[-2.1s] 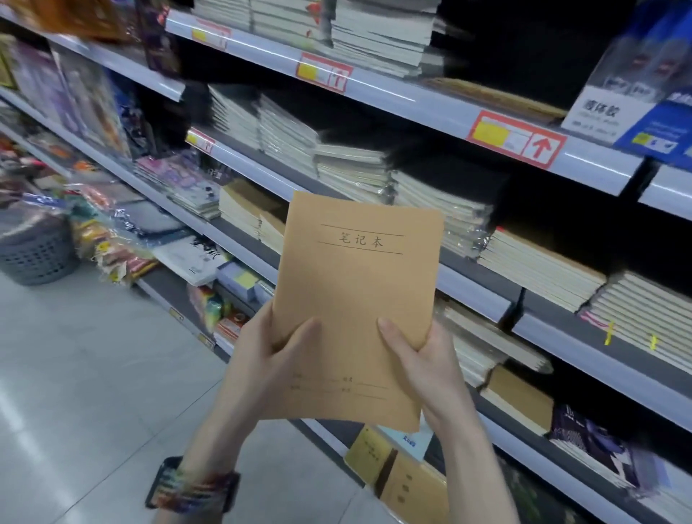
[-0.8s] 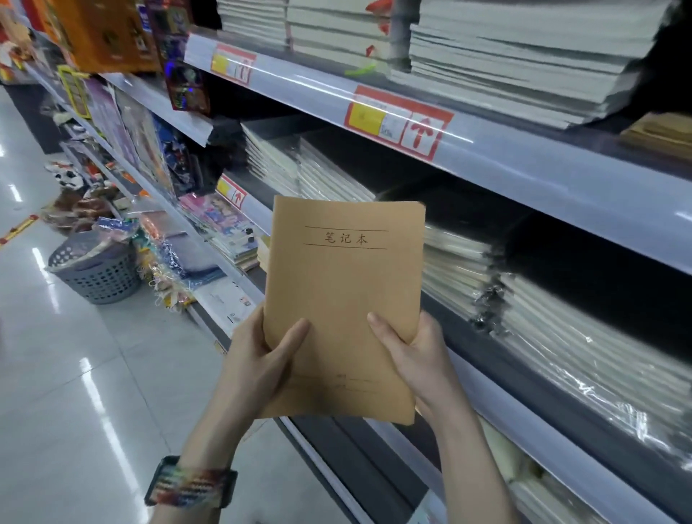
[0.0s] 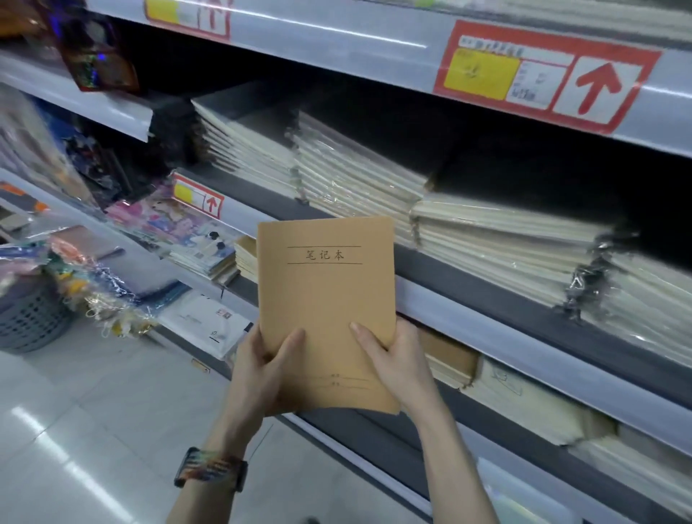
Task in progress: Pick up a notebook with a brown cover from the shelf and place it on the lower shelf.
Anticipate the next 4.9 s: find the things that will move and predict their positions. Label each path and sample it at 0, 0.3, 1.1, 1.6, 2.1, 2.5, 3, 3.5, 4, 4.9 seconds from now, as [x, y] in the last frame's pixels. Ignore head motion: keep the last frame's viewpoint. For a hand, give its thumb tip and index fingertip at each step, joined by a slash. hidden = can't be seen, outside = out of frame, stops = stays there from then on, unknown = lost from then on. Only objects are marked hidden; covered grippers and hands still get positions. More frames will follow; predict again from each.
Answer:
brown kraft-cover notebook: [328, 313] [295, 342] [403, 361] [423, 351] [421, 351] [423, 349] [425, 352] [424, 345] [430, 344] [430, 345]
left hand: [300, 330]/[293, 317] [274, 356]/[267, 342] [379, 342]/[375, 337] [390, 321]/[384, 318] [365, 325]/[369, 316] [387, 351]/[382, 325] [382, 346]/[387, 325] [384, 351]/[382, 321] [384, 354]/[381, 332] [391, 350]/[389, 323]
right hand: [355, 322]/[356, 323] [320, 346]/[326, 347] [422, 380]/[431, 364] [462, 348]/[470, 344] [486, 384]/[492, 372] [429, 388]/[459, 370] [438, 385]/[468, 369] [451, 377]/[471, 362] [450, 368]/[474, 355] [455, 394]/[472, 375]

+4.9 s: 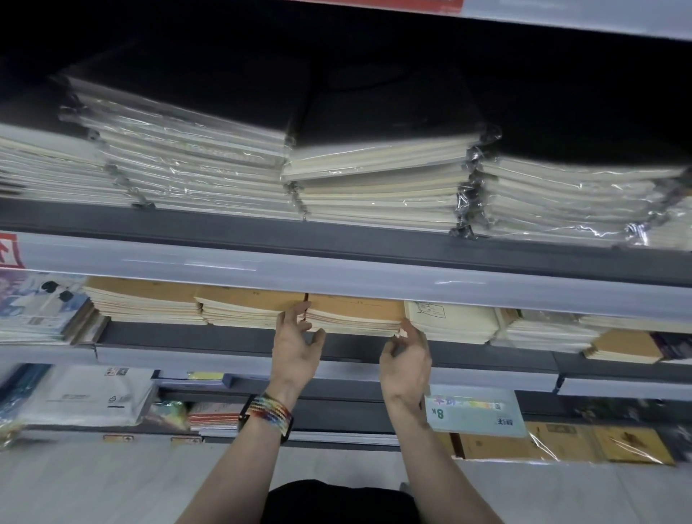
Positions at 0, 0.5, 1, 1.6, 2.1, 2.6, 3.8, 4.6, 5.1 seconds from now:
brown kraft-cover notebook: [356, 308] [355, 309] [355, 308] [338, 303] [372, 304] [363, 300] hidden hidden [350, 298]
left hand: [320, 331]/[309, 304] [324, 332]/[304, 299] [319, 331]/[306, 303] [316, 347]/[304, 318] [307, 349]/[305, 320] [302, 354]/[303, 317] [302, 346]/[303, 311] [300, 342]/[302, 311] [305, 346]/[303, 313]
right hand: [393, 343]/[401, 319] [386, 348]/[397, 330] [388, 347]/[397, 330] [334, 308]/[340, 299] [312, 312]/[306, 303] [314, 317]/[307, 300] [312, 315]/[311, 311] [313, 315]/[314, 313] [316, 314]/[313, 299]

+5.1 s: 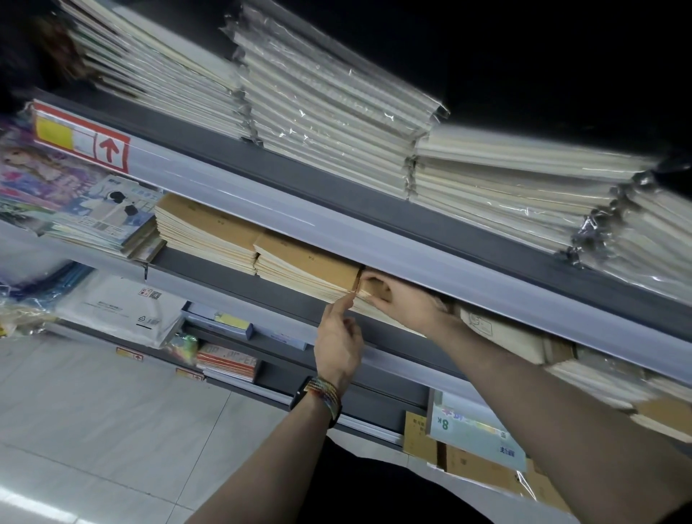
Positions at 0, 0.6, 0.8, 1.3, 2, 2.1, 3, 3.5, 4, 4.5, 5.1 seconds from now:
left hand: [349, 323]/[354, 291] [358, 316]/[356, 291] [359, 315]/[359, 295] [359, 315]/[356, 291] [359, 315]/[357, 293] [359, 314]/[356, 291] [356, 313]/[353, 289] [356, 313]/[353, 287] [354, 313]/[354, 289] [367, 320]/[367, 298] [442, 335]/[441, 312]
right hand: [367, 296]/[366, 280] [435, 340]/[452, 307] [431, 354]/[439, 332] [424, 353]/[443, 332] [420, 351]/[451, 328] [416, 351]/[451, 327] [414, 349]/[449, 328] [419, 351]/[447, 329] [424, 351]/[447, 329] [434, 353]/[452, 331] [505, 378]/[515, 353]

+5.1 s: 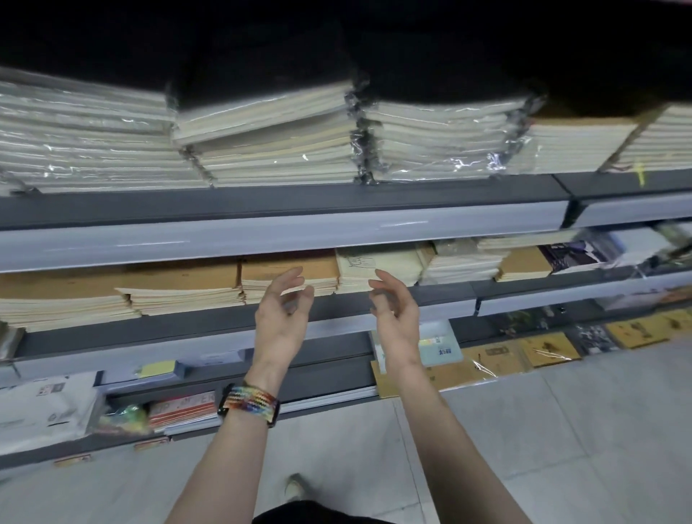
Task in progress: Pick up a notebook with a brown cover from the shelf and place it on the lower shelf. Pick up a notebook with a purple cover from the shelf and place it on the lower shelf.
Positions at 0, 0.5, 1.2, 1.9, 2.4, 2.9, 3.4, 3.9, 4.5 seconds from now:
left hand: [309, 286]/[303, 268] [471, 303]/[460, 273] outside outside outside outside outside outside outside
right hand: [376, 295]/[374, 273] [570, 326]/[573, 303] outside outside outside outside outside outside outside

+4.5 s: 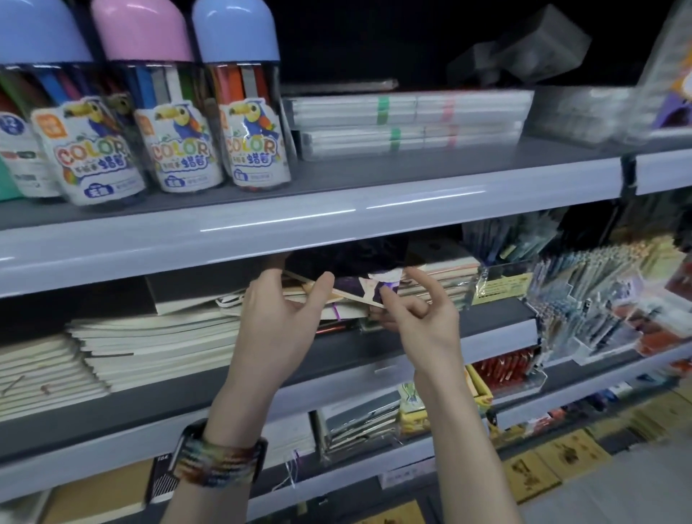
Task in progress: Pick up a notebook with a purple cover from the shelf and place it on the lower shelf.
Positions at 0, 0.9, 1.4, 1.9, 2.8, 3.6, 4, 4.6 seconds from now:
purple anime-cover notebook: [346, 272] [350, 314] [371, 350] [353, 375] [187, 424] outside outside outside
left hand: [329, 269]/[309, 284] [316, 309]/[288, 274] [331, 347]/[317, 299] [329, 349]/[329, 344] [124, 419]/[131, 403] outside/[43, 512] outside outside
right hand: [383, 288]/[402, 270] [388, 343]/[381, 326] [399, 334]/[396, 323] [383, 353]/[380, 335] [200, 408]/[209, 379] outside/[140, 492] outside outside

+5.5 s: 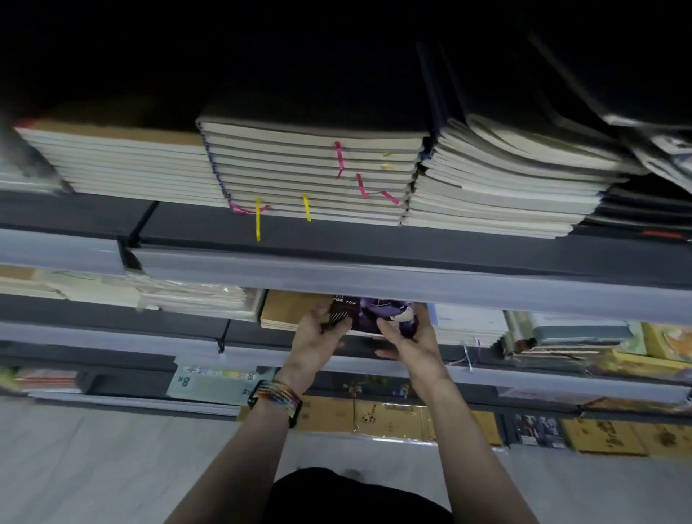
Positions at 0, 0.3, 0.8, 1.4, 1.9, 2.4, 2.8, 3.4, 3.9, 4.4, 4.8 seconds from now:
left hand: [348, 319]/[335, 304] [349, 337]/[345, 306] [338, 345]/[336, 326] [341, 333]/[337, 320] [349, 346]/[344, 321] [348, 346]/[353, 324] [355, 347]/[357, 331] [346, 343]/[343, 317] [347, 342]/[345, 320] [345, 336]/[340, 314] [342, 337]/[342, 316]
right hand: [379, 324]/[401, 298] [385, 336]/[402, 299] [386, 349]/[399, 310] [389, 335]/[396, 307] [395, 351]/[407, 313] [398, 358]/[416, 324] [401, 356]/[420, 324] [399, 356]/[419, 328] [400, 356]/[419, 329] [397, 344]/[410, 323] [398, 348]/[412, 328]

